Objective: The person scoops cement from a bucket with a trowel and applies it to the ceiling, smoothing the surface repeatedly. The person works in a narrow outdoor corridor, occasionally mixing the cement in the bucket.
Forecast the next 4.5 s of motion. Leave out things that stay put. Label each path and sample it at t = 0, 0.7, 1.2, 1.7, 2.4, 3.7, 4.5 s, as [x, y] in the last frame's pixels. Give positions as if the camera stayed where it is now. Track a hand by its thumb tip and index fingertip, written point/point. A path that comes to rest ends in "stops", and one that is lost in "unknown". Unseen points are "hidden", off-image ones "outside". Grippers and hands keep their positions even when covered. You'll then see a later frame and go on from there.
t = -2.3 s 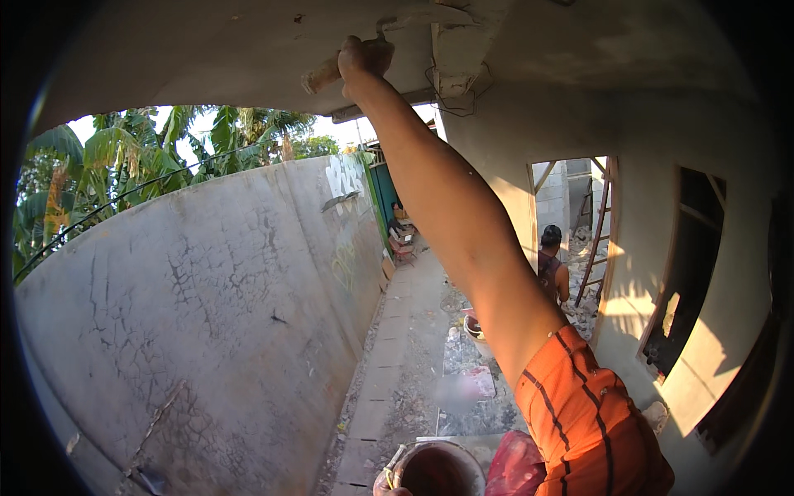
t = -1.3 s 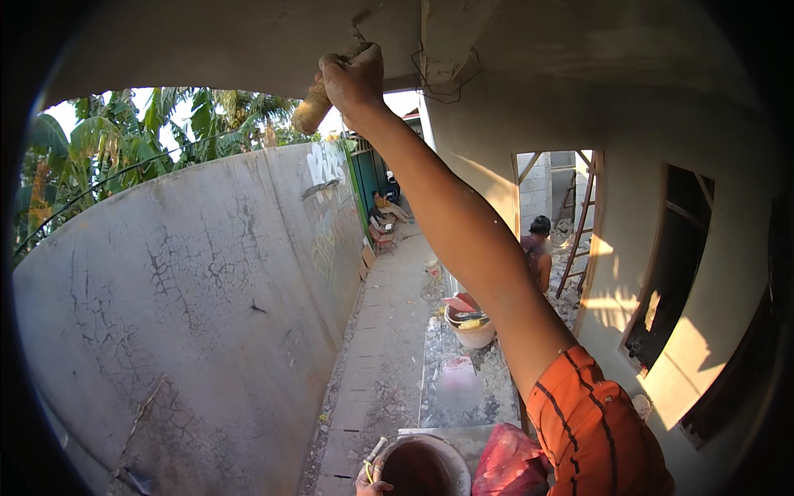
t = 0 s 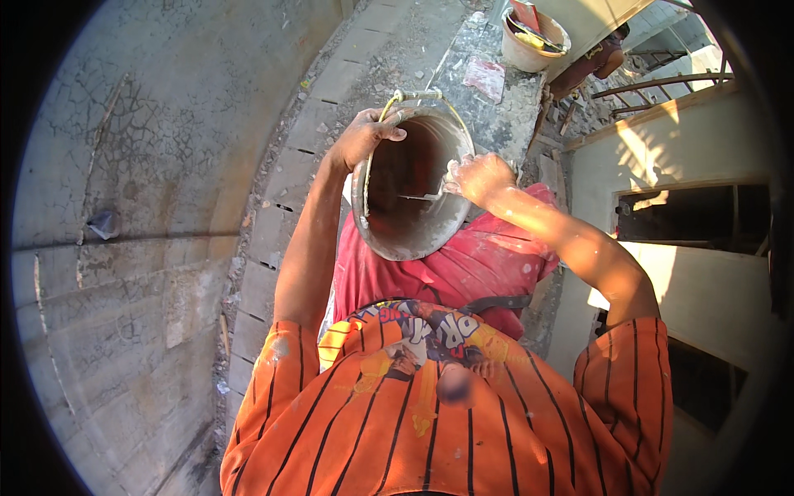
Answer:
wooden-handled metal trowel: [431, 197] [404, 226] outside hidden hidden hidden hidden
cement bucket with wire handle: [412, 181] [400, 173] [408, 157] [418, 167] [419, 176] [426, 166] [416, 171]
left hand: [403, 130]/[407, 124] [362, 122]/[373, 110] [374, 113]/[382, 118] [394, 130]/[399, 123] [394, 141]/[400, 126] [401, 141]/[401, 133] [386, 149]/[390, 135]
right hand: [448, 189]/[462, 175] [419, 231]/[429, 233] outside unknown

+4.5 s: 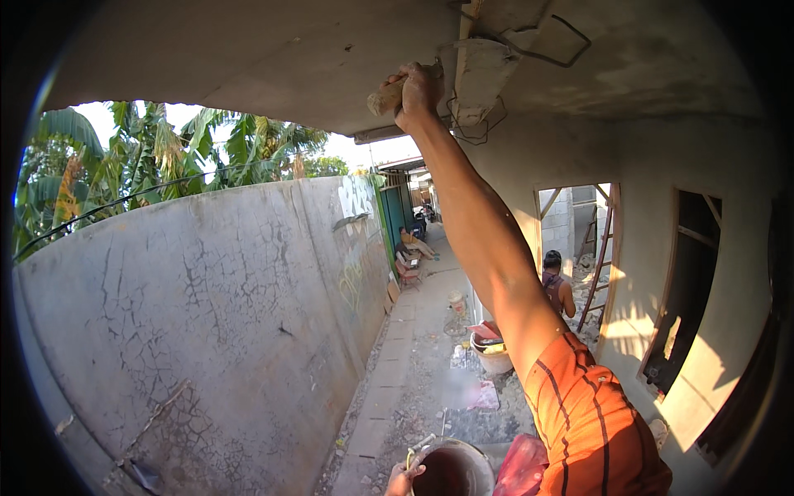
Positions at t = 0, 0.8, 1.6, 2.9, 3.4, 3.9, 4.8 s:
wooden-handled metal trowel: [442, 60] [396, 76] [463, 68] [456, 44] [407, 89] [537, 147] outside
right hand: [406, 66]/[409, 69] [367, 107]/[390, 99] [427, 73]/[430, 78] [417, 59]/[430, 59] [385, 121]/[404, 111] [511, 175]/[522, 172] outside

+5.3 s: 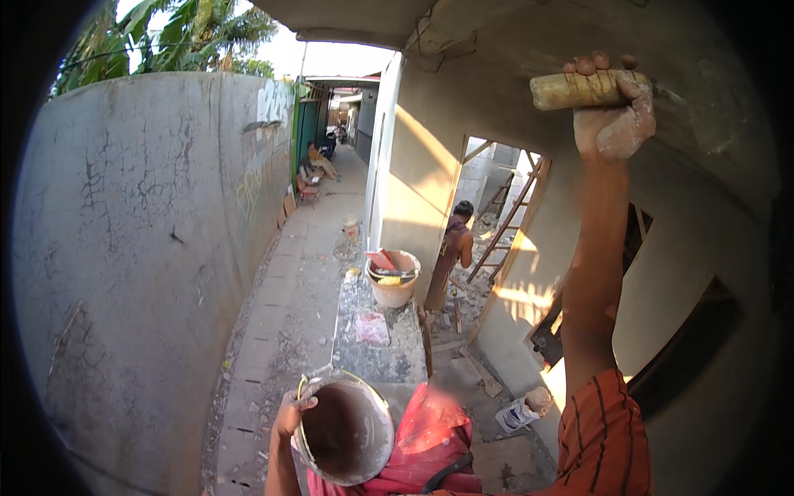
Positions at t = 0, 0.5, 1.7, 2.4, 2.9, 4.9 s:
wooden-handled metal trowel: [645, 92] [387, 426] [341, 311] outside outside outside
cement bucket with wire handle: [344, 429] [333, 422] [323, 421] [338, 405] [343, 413] [346, 415]
left hand: [318, 401]/[320, 388] [304, 389]/[309, 382] [278, 391]/[289, 387] [303, 388]/[306, 386] [308, 395]/[313, 393] [311, 400]/[315, 394]
right hand: [624, 76]/[620, 56] [406, 411]/[402, 400] [360, 344]/[351, 321] outside outside outside

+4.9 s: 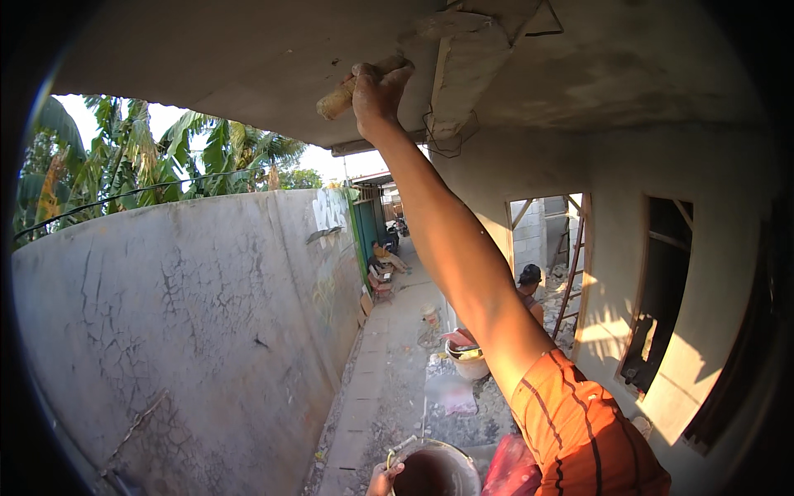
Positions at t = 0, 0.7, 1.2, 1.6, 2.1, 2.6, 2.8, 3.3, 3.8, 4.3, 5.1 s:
wooden-handled metal trowel: [403, 45] [446, 390] [450, 482] outside outside [494, 364] [539, 319] [658, 149] outside [486, 54] [573, 34]
cement bucket with wire handle: [434, 474] [412, 481] [428, 477] [423, 481] [413, 480] [433, 468] [442, 464] [452, 449] [449, 435] [451, 449] [450, 461]
left hand: [401, 464]/[405, 460] [376, 464]/[386, 459] [405, 446]/[411, 443] [391, 454]/[398, 450] [367, 461]/[378, 455] [404, 443]/[408, 448] [415, 444]/[417, 450] [430, 437]/[427, 444] [434, 436]/[432, 436] [428, 441]/[426, 445] [429, 442]/[431, 444]
right hand: [359, 68]/[386, 60] [475, 392]/[473, 375] [466, 473]/[467, 465] outside/[456, 493] outside [507, 395]/[504, 382] [548, 352]/[553, 334] [672, 197]/[680, 170] [569, 9]/outside [533, 89]/[546, 73] [620, 86]/[617, 63]

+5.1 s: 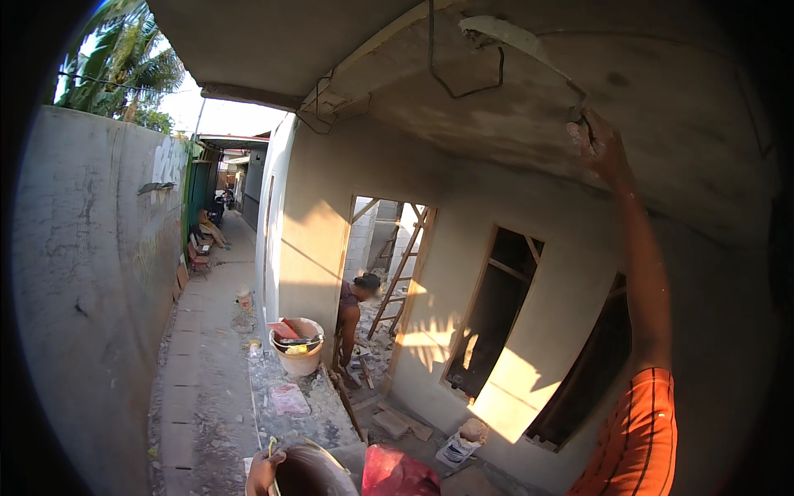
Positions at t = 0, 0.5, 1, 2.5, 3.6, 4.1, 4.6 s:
wooden-handled metal trowel: [552, 67] [547, 62] [566, 70] [590, 94] [552, 69] [565, 89] [546, 62]
right hand: [570, 126]/[575, 108] [556, 91]/[566, 83] [581, 107]/[589, 98] [596, 119]/[607, 115] [562, 88]/[581, 93] [594, 123]/[604, 116] [553, 79]/[571, 86]

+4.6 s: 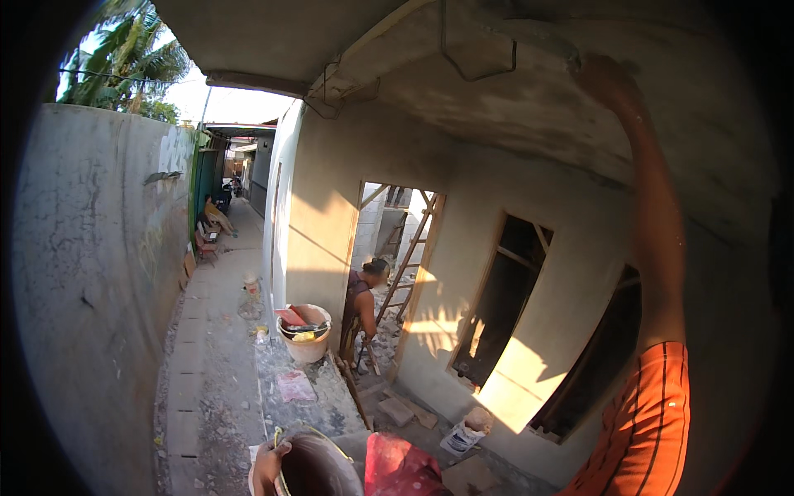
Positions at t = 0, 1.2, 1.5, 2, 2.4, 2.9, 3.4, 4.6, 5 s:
wooden-handled metal trowel: [561, 47] [579, 58] [596, 86] [578, 47] [483, 292] [340, 487] outside [365, 208] [458, 23]
cement bucket with wire handle: [316, 467] [316, 468] [319, 463] [309, 459] [317, 486] [306, 487] [310, 489] [309, 460] [308, 467]
left hand: [288, 446]/[290, 452] [284, 451]/[287, 455] [288, 451]/[291, 454] [281, 447]/[283, 450] [286, 450]/[290, 448] [267, 451]/[273, 446] [274, 455]/[277, 451] [272, 441]/[279, 445] [269, 453]/[274, 454]
right hand: [568, 64]/[585, 72] [579, 86]/[584, 92] [600, 105]/[601, 120] [586, 68]/[589, 87] [583, 216]/[579, 209] [363, 470]/[358, 464] outside [334, 284]/[323, 251] [425, 12]/[417, 13]

